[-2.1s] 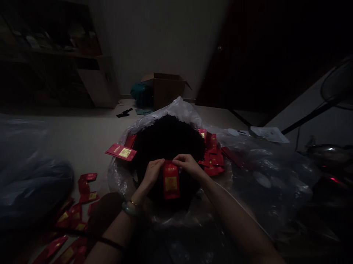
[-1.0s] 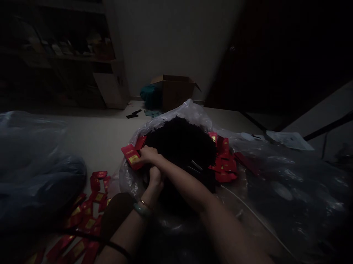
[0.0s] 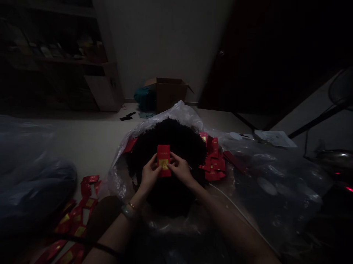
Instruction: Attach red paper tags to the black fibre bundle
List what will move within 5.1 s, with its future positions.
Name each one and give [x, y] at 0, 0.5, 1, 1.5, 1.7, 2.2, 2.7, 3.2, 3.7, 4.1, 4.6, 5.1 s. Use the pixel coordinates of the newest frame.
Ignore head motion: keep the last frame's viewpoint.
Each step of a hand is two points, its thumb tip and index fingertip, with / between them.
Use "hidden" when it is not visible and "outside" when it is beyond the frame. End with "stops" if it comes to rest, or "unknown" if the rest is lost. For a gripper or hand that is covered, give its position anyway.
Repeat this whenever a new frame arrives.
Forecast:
red foil packet with gold label: [164, 161] [161, 156] [161, 164] [164, 167] [165, 170] [164, 169] [168, 165] [170, 163] [170, 164] [172, 166] [172, 166] [174, 169]
left hand: [164, 166]/[159, 153] [159, 165]/[157, 152] [161, 162]/[155, 152] [164, 165]/[163, 160] [164, 167]/[164, 161] [162, 165]/[164, 161] [164, 164]/[167, 161] [166, 166]/[169, 164] [167, 163]/[168, 173] [170, 165]/[169, 170] [168, 162]/[168, 167] [174, 173]/[172, 158]
right hand: [168, 164]/[168, 151] [163, 162]/[164, 150] [166, 163]/[170, 142] [167, 158]/[164, 155] [170, 157]/[169, 159] [170, 160]/[169, 163] [170, 160]/[173, 160] [169, 162]/[172, 164] [170, 163]/[168, 166] [170, 168]/[171, 170] [169, 162]/[170, 166] [169, 159]/[172, 165]

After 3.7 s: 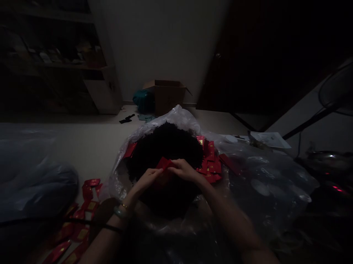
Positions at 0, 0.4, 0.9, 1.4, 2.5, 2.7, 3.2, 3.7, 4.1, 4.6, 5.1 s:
red foil packet with gold label: [167, 170] [168, 173] [168, 172] [170, 172] [165, 178] [164, 179] stops
left hand: [165, 168]/[166, 177] [167, 169]/[167, 174] [166, 167]/[166, 171] [171, 177]/[169, 163] [168, 181]/[165, 171] [167, 183]/[165, 172] [167, 184]/[164, 172] [167, 184]/[166, 172] [166, 184]/[164, 172] [167, 185]/[165, 172] [167, 184]/[162, 170]
right hand: [167, 168]/[166, 170] [168, 172]/[169, 174] [166, 167]/[167, 171] [167, 164]/[170, 170] [173, 165]/[169, 172] [178, 187]/[173, 177] [178, 195]/[171, 187] [174, 178]/[169, 172] [172, 180]/[168, 173] [170, 181]/[164, 170] [169, 184]/[165, 177]

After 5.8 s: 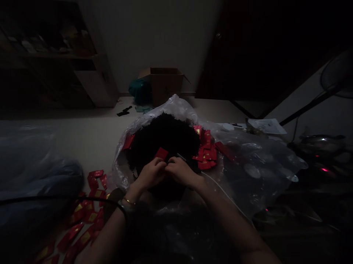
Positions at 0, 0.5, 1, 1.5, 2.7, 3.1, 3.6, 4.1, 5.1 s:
red foil packet with gold label: [165, 173] [165, 171] [168, 161] [168, 164] [168, 167] [165, 167] [167, 165] stops
red foil packet with gold label: [161, 155] [162, 155] [158, 162] [161, 157] [162, 154] stops
left hand: [164, 173]/[168, 167] [161, 166]/[162, 165] [165, 156]/[164, 150] [173, 169]/[171, 165] [162, 165]/[163, 166] [163, 161]/[164, 163] [164, 162]/[166, 164] stops
right hand: [169, 172]/[164, 173] [168, 168]/[165, 165] [169, 154]/[168, 147] [169, 156]/[172, 158] [170, 157]/[168, 160] [163, 195]/[156, 190] [177, 172]/[171, 168] [175, 157]/[170, 157] [170, 160]/[166, 156]

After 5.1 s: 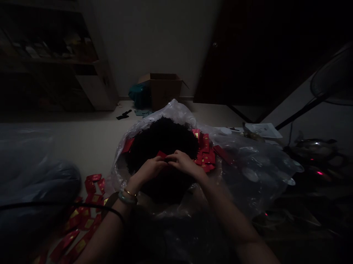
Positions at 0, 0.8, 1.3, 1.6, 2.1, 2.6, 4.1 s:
red foil packet with gold label: [167, 166] [167, 171] [167, 172] [167, 172] [167, 171] [167, 173] [164, 176]
left hand: [162, 167]/[168, 167] [163, 170]/[166, 167] [165, 169]/[164, 170] [166, 169]/[165, 169] [165, 168]/[166, 163] [166, 166]/[166, 166] [170, 174]/[170, 172]
right hand: [170, 163]/[166, 159] [170, 171]/[167, 166] [173, 170]/[170, 167] [170, 169]/[171, 168] [169, 166]/[168, 165] [168, 166]/[168, 166] [179, 166]/[177, 157]

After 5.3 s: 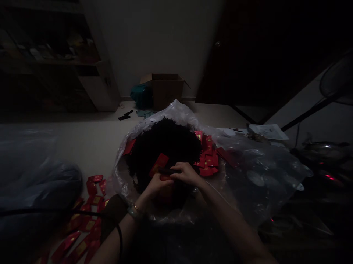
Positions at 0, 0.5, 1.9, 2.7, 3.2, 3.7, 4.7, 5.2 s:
red foil packet with gold label: [166, 187] [166, 187] [169, 186] [168, 183] [168, 184] [103, 193] hidden hidden
red foil packet with gold label: [159, 164] [159, 164] [160, 163] [161, 161] [161, 162] [154, 160] [166, 158] [172, 157]
black corded handheld heat sealer: [172, 172] [172, 172] hidden hidden hidden [189, 168] stops
left hand: [174, 181]/[172, 176] [174, 181]/[172, 176] [165, 168]/[168, 173] [165, 173]/[164, 163] [160, 166]/[162, 169] [158, 171]/[158, 166] [160, 158]/[162, 157] [168, 163]/[171, 153]
right hand: [171, 176]/[168, 172] [171, 176]/[168, 172] [170, 169]/[168, 170] [171, 172]/[169, 171] [171, 169]/[171, 169] [152, 162]/[150, 152] [172, 155]/[171, 154] [171, 158]/[169, 156]

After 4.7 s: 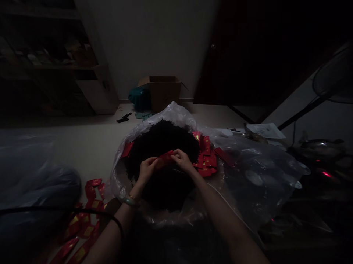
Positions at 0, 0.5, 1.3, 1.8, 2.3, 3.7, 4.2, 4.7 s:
red foil packet with gold label: [164, 160] [170, 158] [161, 164] [153, 162] [154, 163] [156, 164] stops
left hand: [158, 160]/[160, 159] [166, 165]/[169, 155] [164, 168]/[162, 160] [160, 165]/[154, 158] [159, 165]/[153, 157] [161, 168]/[156, 158] [162, 169]/[157, 159] [158, 169]/[157, 164]
right hand: [169, 156]/[169, 156] [168, 160]/[167, 158] [172, 157]/[167, 162] [165, 176]/[166, 160] [171, 197]/[170, 173] [165, 162]/[160, 155] [161, 165]/[161, 159] [156, 169]/[156, 173]

